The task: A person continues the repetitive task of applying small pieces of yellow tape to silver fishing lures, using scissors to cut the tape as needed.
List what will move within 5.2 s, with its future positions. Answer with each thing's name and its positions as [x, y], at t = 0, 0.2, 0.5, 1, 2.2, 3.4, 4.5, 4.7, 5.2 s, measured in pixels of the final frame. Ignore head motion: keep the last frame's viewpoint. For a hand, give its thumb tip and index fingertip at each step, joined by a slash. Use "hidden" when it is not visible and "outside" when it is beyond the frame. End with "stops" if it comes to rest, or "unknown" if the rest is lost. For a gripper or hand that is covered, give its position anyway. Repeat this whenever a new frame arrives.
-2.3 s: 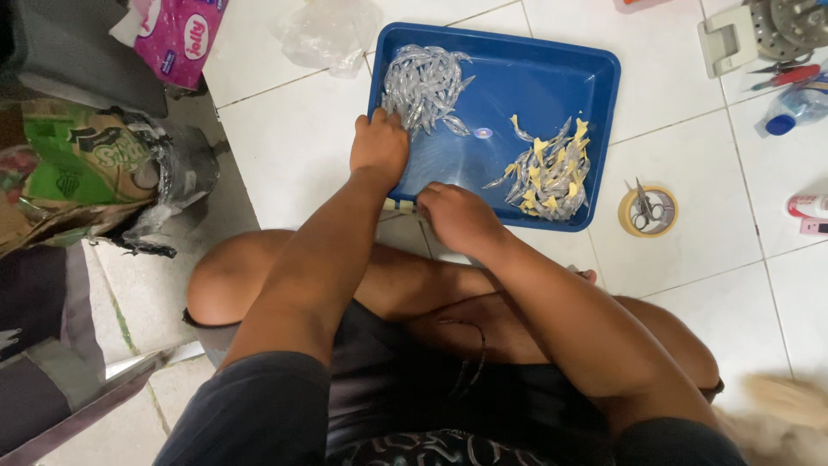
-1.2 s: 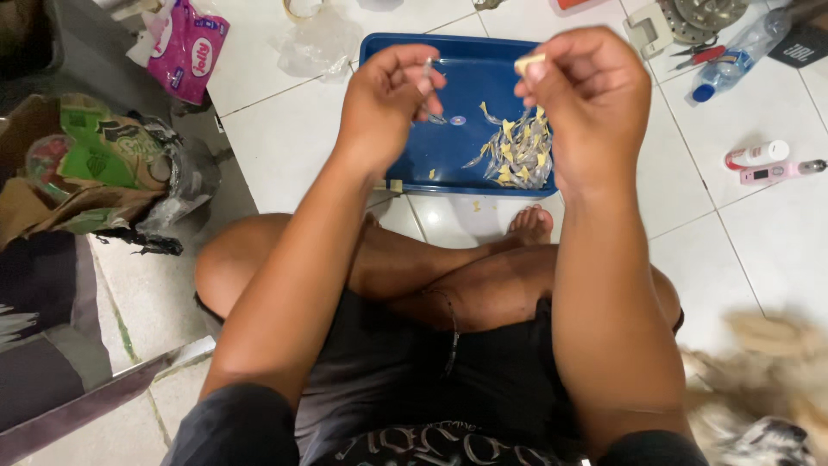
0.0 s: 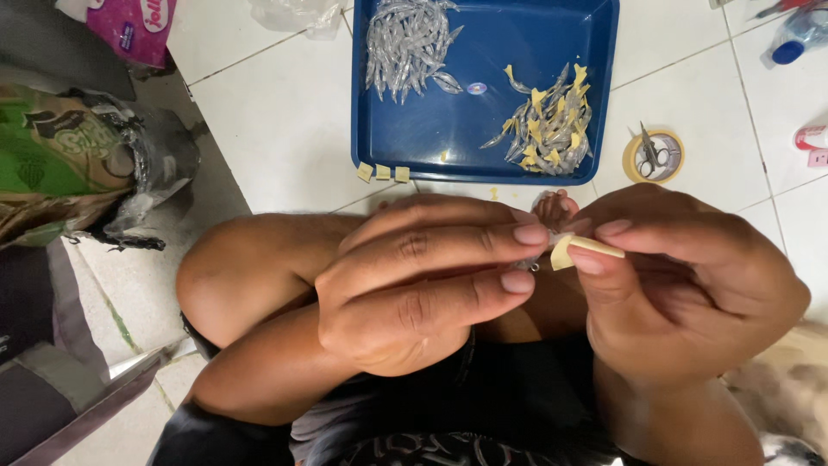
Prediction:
silver fishing lure: [543, 249] [548, 251] [546, 248] [547, 248] [547, 277] [522, 262] [552, 243] [558, 243] [564, 238]
piece of yellow tape: [585, 250] [584, 254] [580, 256] [580, 254] [600, 288] [575, 251] [571, 217] [574, 215] [584, 209]
left hand: [506, 290]/[522, 283] [527, 296]/[527, 283] [530, 305]/[529, 289] [538, 307]/[532, 295] [550, 319]/[542, 249] [544, 262]/[527, 241] [550, 255]/[544, 245] [554, 255]/[552, 243] [556, 249]/[555, 244]
right hand: [578, 246]/[607, 231] [581, 243]/[617, 234] [576, 248]/[610, 235] [574, 248]/[608, 238] [574, 281]/[594, 255] [591, 255]/[592, 245] [580, 231]/[594, 218] [580, 231]/[603, 220] [598, 215]/[612, 222]

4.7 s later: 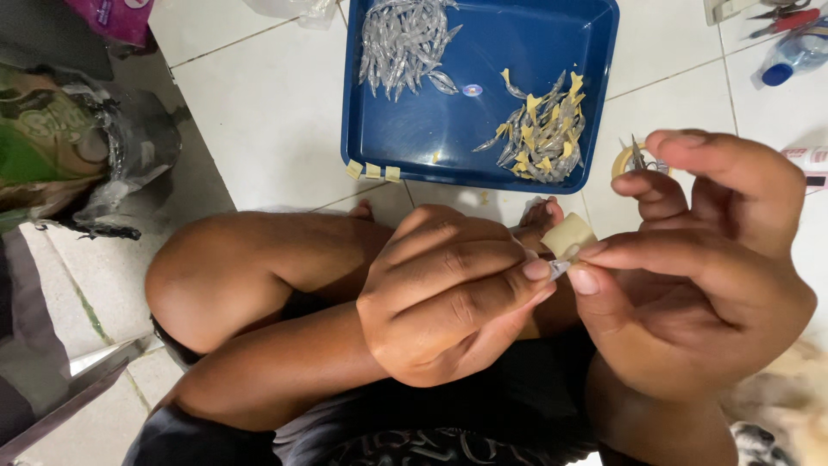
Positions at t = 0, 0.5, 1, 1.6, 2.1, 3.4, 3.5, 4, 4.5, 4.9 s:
silver fishing lure: [554, 269] [560, 265] [555, 251] [553, 255] [554, 257] [541, 238] [538, 237] [531, 236] [516, 225] [518, 235]
piece of yellow tape: [569, 237] [580, 232] [571, 223] [572, 227] [574, 233] [562, 213] [560, 213] [556, 206] [551, 200] [548, 226]
left hand: [549, 281]/[548, 269] [552, 275]/[551, 270] [541, 267]/[547, 261] [536, 266]/[543, 257] [534, 272]/[545, 265] [522, 260]/[537, 245] [513, 269]/[535, 249] [485, 232]/[519, 239] [458, 222]/[507, 221] [476, 230]/[512, 229]
right hand: [575, 253]/[599, 244] [595, 240]/[608, 247] [585, 219]/[594, 233] [588, 229]/[589, 246] [586, 229]/[587, 244] [587, 224]/[580, 233] [587, 228]/[578, 225] [553, 238]/[544, 206] [563, 226]/[544, 199] [548, 219]/[553, 212]

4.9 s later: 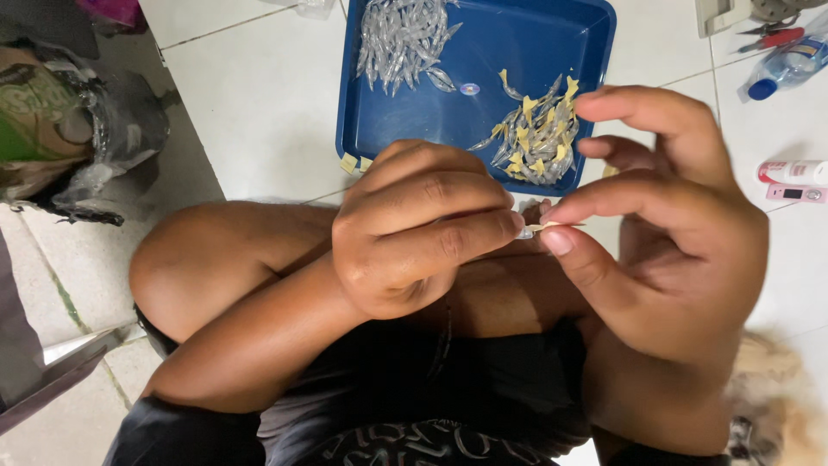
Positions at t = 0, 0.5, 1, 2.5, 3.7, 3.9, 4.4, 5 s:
silver fishing lure: [524, 233] [520, 238] [514, 239] [524, 253] [507, 212] [505, 206] [493, 172] [496, 141]
piece of yellow tape: [550, 227] [550, 236] [547, 235] [554, 254] [531, 210] [528, 203] [530, 165] [532, 119]
left hand: [484, 227]/[516, 227] [492, 239]/[512, 229] [482, 229]/[514, 228] [472, 254]/[525, 245] [511, 214]/[485, 226] [462, 184]/[499, 200] [475, 170]/[491, 172] [509, 147]/[502, 141]
right hand: [551, 219]/[555, 212] [566, 242]/[549, 248] [571, 223]/[547, 244] [536, 246]/[536, 237] [505, 218]/[516, 240] [518, 208]/[513, 196] [529, 186]/[518, 168] [536, 126]/[536, 124]

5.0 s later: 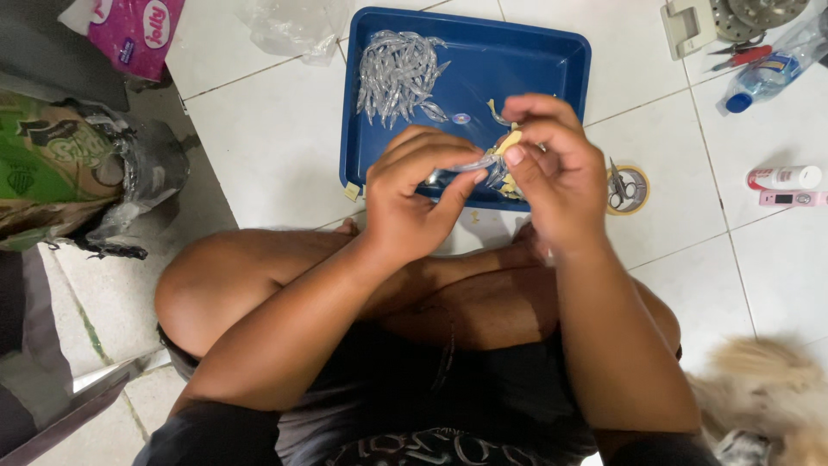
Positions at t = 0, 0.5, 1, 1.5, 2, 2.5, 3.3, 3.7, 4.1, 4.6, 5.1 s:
silver fishing lure: hidden hidden hidden hidden hidden [450, 57] [544, 116] [541, 131] [537, 136] [537, 143] [540, 149]
piece of yellow tape: hidden [382, 193] [382, 193] hidden hidden hidden [599, 128] [589, 139] [590, 145] [595, 151] [597, 153]
left hand: [485, 167]/[479, 163] [521, 401]/[565, 326] outside/[182, 412] [370, 103]/[376, 88] [389, 128]/[405, 120] [455, 67]/[457, 57] [540, 142]/[553, 105] [537, 155]/[545, 120] [538, 159]/[544, 124] [544, 162]/[557, 133] [547, 175]/[552, 131]
right hand: [511, 149]/[512, 147] [564, 145]/[556, 145] [438, 172]/[427, 155] [386, 194]/[387, 193] [382, 196]/[376, 196] [467, 124]/[488, 116] [593, 116]/[622, 119] [585, 127]/[617, 129] [590, 130]/[620, 136] [593, 136]/[620, 150] [596, 137]/[626, 151]

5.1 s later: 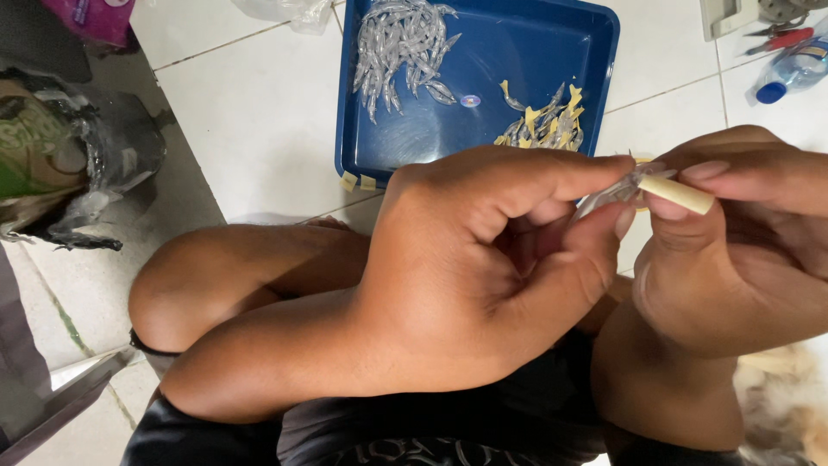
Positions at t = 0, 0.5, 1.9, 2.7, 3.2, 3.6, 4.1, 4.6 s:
silver fishing lure: [612, 194] [629, 227] [674, 261] [691, 256] [709, 249] [689, 242] [682, 230] [664, 225]
piece of yellow tape: [675, 194] [702, 207] [705, 217] [690, 203] [697, 200] [697, 209] [689, 197] [710, 199]
left hand: [617, 226]/[634, 176] [631, 257]/[647, 203] [662, 268]/[666, 242] [669, 266]/[666, 258] [662, 282]/[673, 256] [663, 266]/[644, 253] [650, 282]/[645, 239] [637, 238]/[628, 235]
right hand: [672, 170]/[703, 186] [681, 199]/[701, 198] [730, 261]/[729, 255] [727, 233]/[729, 224] [706, 219]/[735, 220] [704, 208]/[728, 222] [712, 194]/[702, 217] [809, 240]/outside

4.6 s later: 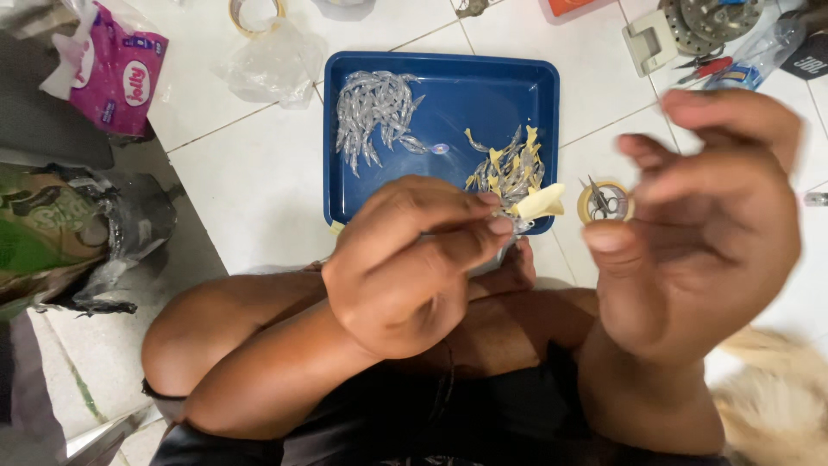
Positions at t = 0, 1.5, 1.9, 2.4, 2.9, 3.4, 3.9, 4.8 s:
silver fishing lure: [515, 225] [533, 242] [522, 259] [511, 268] [508, 254] [520, 264] [522, 222] hidden
piece of yellow tape: [540, 203] [544, 240] [536, 257] [531, 263] [532, 255] [558, 264] [551, 216] hidden
left hand: [492, 236]/[500, 237] [477, 258]/[520, 242] [478, 271]/[513, 255] [448, 242]/[508, 254] [426, 230]/[508, 238] [484, 301]/[515, 283] [501, 270]/[512, 251] [343, 128]/[347, 114]
right hand: [607, 224]/[642, 189] [566, 230]/[554, 229] [568, 223]/[533, 271] [565, 225]/[541, 286] [574, 283]/[554, 284] [542, 259]/[532, 255] [532, 215]/[538, 210] [404, 210]/[393, 206]

